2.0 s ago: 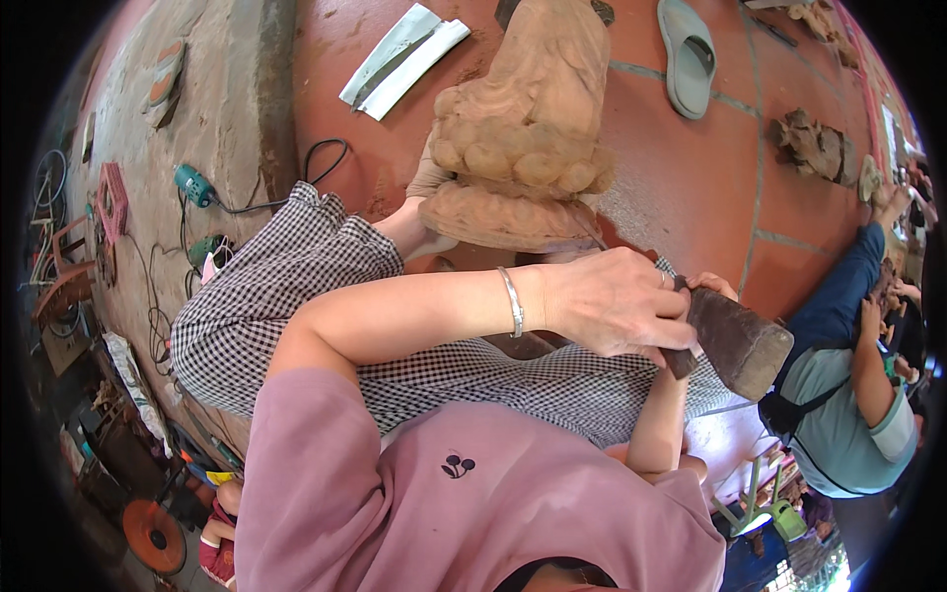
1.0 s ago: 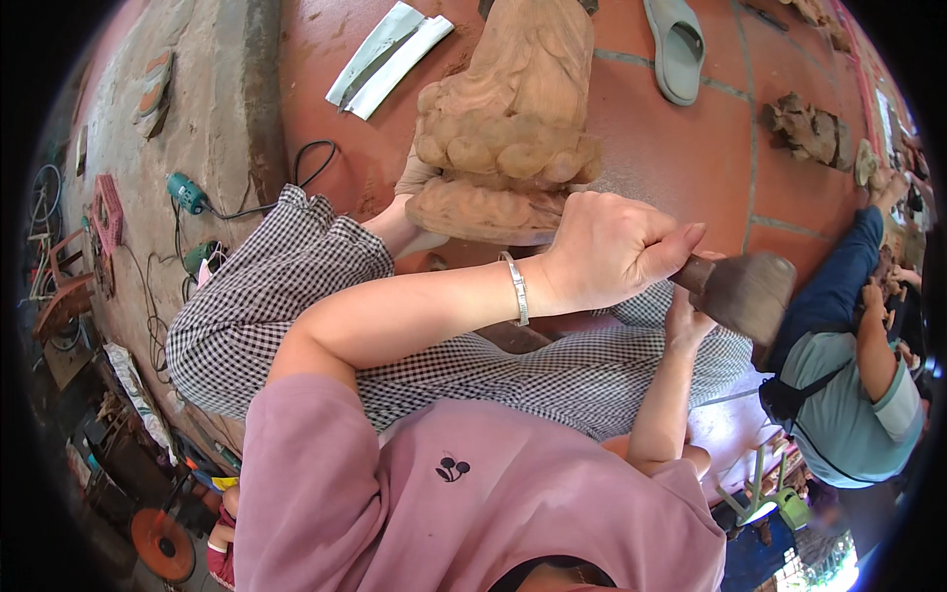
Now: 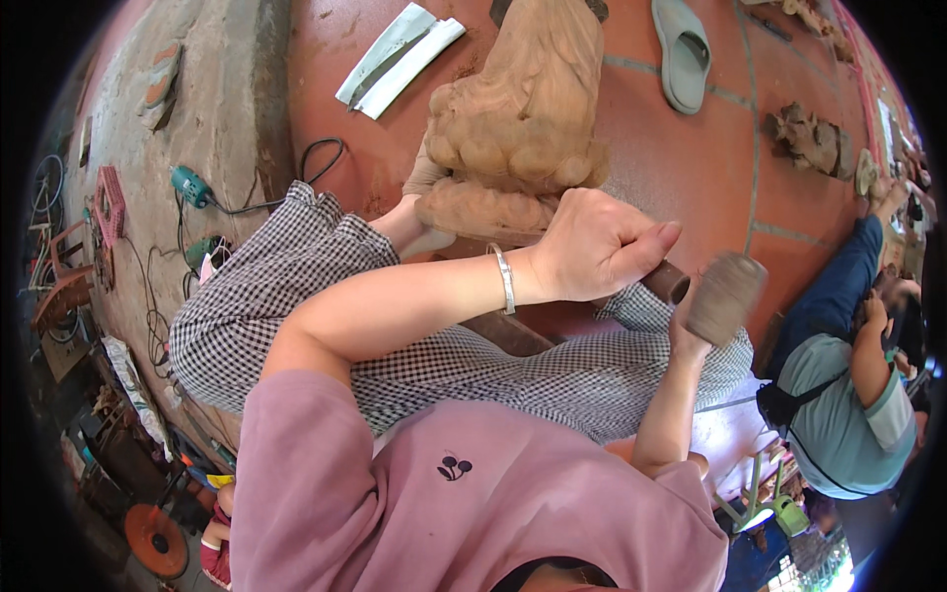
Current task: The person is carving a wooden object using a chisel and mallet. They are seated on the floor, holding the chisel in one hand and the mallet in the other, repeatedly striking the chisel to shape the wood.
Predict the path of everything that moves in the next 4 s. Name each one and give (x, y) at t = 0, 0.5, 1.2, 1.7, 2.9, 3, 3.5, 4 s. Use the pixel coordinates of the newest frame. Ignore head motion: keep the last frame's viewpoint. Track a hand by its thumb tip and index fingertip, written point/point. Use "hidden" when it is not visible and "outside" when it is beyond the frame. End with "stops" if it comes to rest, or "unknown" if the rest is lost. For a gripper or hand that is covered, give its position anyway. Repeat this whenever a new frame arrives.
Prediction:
wooden-handled chisel: (621, 249) (627, 294) (644, 269) (632, 238) (461, 205) (457, 181) (598, 147) (512, 224)
long dark wooden mallet: (721, 299) (739, 361) (756, 344) (760, 318) (753, 277) (751, 269) (741, 245) (737, 237)
carved wooden statue on lotus base: (527, 114) (527, 114) (527, 114) (527, 114) (547, 106) (548, 106) (579, 130) (574, 108)
left hand: (673, 239)/(638, 263) (677, 329)/(638, 306) (692, 262)/(664, 280) (685, 212)/(643, 258) (535, 276)/(495, 197) (538, 262)/(499, 183) (610, 187)/(611, 161) (527, 248)/(523, 253)
right hand: (692, 272)/(712, 267) (692, 281)/(717, 283) (695, 285)/(716, 278) (692, 272)/(712, 268) (706, 257)/(723, 257) (703, 254)/(717, 252) (694, 242)/(705, 239) (691, 238)/(700, 236)

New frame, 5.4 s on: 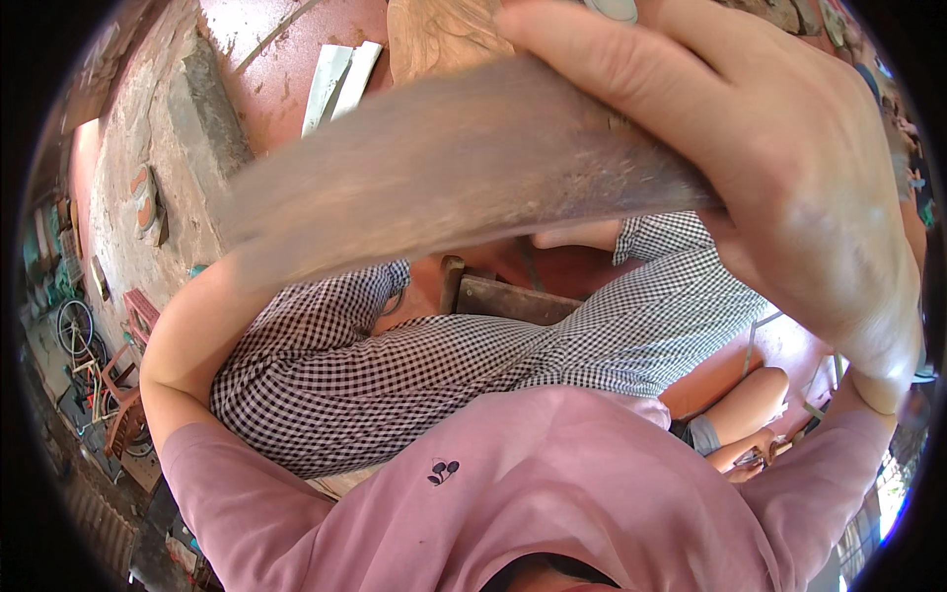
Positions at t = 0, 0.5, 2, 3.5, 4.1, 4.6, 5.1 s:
wooden-handled chisel: hidden hidden hidden (545, 289) (571, 263) (583, 264) (596, 253)
long dark wooden mallet: (518, 155) (524, 172) (568, 216) (680, 393) (667, 340) stops
left hand: (493, 224)/(506, 217) (496, 242)/(515, 233) (525, 284)/(556, 266) (569, 312)/(551, 296) (613, 301)/(582, 273) (593, 295)/(603, 283) (621, 288)/(625, 278)
right hand: (643, 158)/(515, 69) (643, 180)/(524, 102) (703, 197)/(598, 108) (691, 314)/(716, 284) (703, 292)/(728, 272) (694, 299)/(718, 276) (692, 285)/(714, 274)

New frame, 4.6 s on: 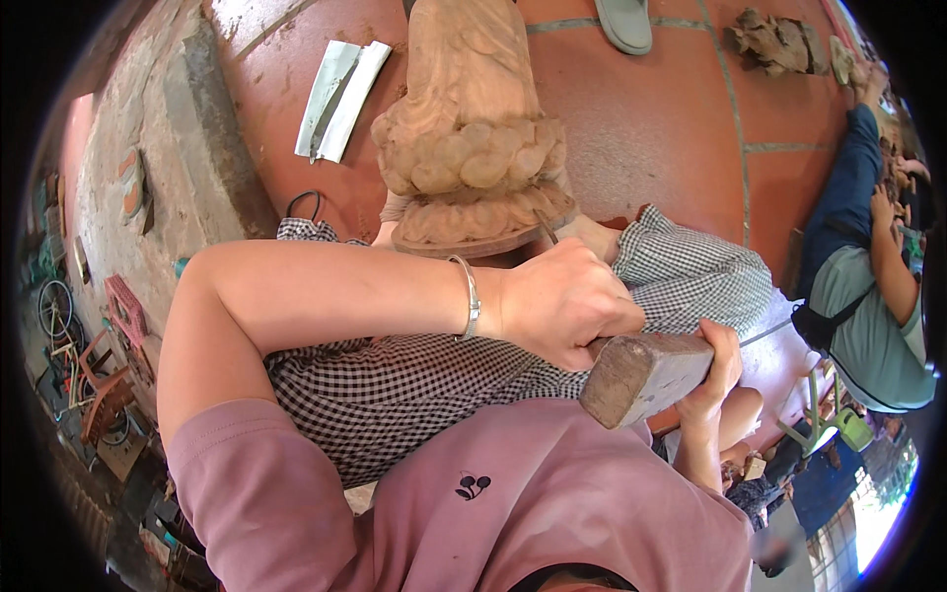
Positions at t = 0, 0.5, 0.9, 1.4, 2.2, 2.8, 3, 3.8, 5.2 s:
wooden-handled chisel: (584, 308) (598, 298) (591, 306) (602, 330) (629, 202) (613, 204) (610, 219) (478, 211) (346, 109)
long dark wooden mallet: (654, 373) (650, 373) (650, 403) (698, 393) (726, 307) (689, 303) (672, 301) (619, 274) hidden
carved wooden statue on lotus base: (471, 114) (471, 114) (471, 114) (471, 114) (471, 114) (471, 114) (471, 114) (462, 103) (405, 103)
left hand: (591, 337)/(603, 328) (618, 332)/(624, 325) (603, 338)/(621, 330) (619, 382)/(637, 353) (684, 215)/(676, 194) (665, 214)/(656, 197) (651, 234)/(641, 211) (492, 251)/(517, 202) (356, 98)/(344, 97)
right hand: (682, 338)/(707, 322) (681, 326)/(704, 320) (663, 327)/(690, 311) (679, 316)/(710, 305) (702, 318)/(712, 281) (666, 313)/(679, 297) (651, 315)/(661, 299) (607, 272)/(609, 260) (617, 222)/(617, 215)

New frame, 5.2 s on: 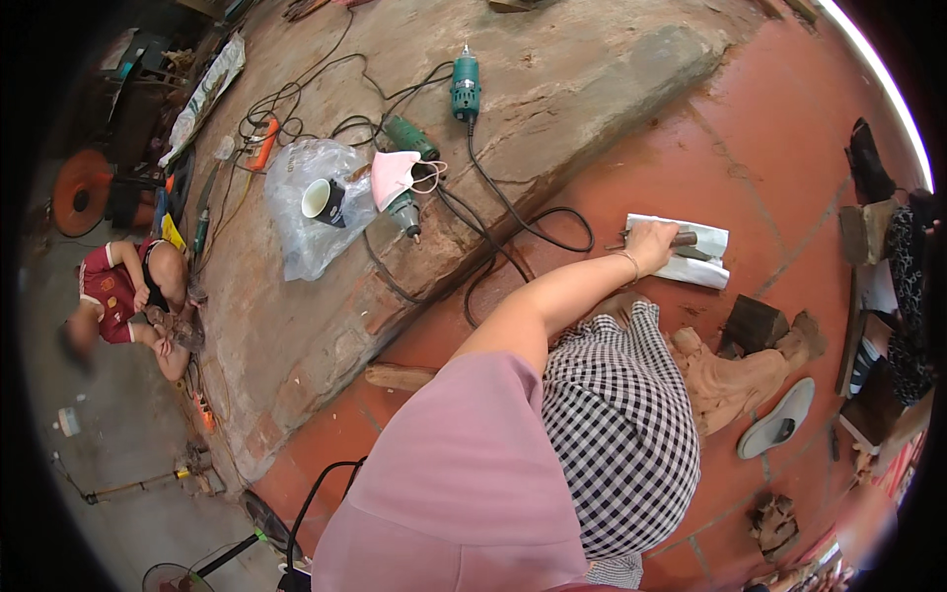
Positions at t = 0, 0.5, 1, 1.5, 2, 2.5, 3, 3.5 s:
wooden-handled chisel: (658, 241) (663, 242) (710, 364) (680, 393) (703, 395) (703, 396) (756, 414) (773, 374)
long dark wooden mallet: hidden hidden (602, 492) (602, 491) outside (788, 516) (752, 474) (681, 471)
carved wooden statue on lotus base: (728, 379) (728, 379) (724, 409) (718, 402) (711, 401) (716, 398) (726, 409) (726, 409)
left hand: (670, 250)/(669, 237) (679, 256)/(686, 235) (693, 392)/(707, 364) (657, 406)/(682, 386) (674, 406)/(694, 395) (676, 404)/(698, 397) (754, 430)/(747, 423) (775, 399)/(780, 366)
right hand: (623, 488)/(623, 482) (613, 497)/(613, 485) (607, 484)/(612, 472) (608, 481)/(611, 474) outside (772, 524)/(798, 485) (727, 505)/(753, 467) (660, 483)/(677, 468)

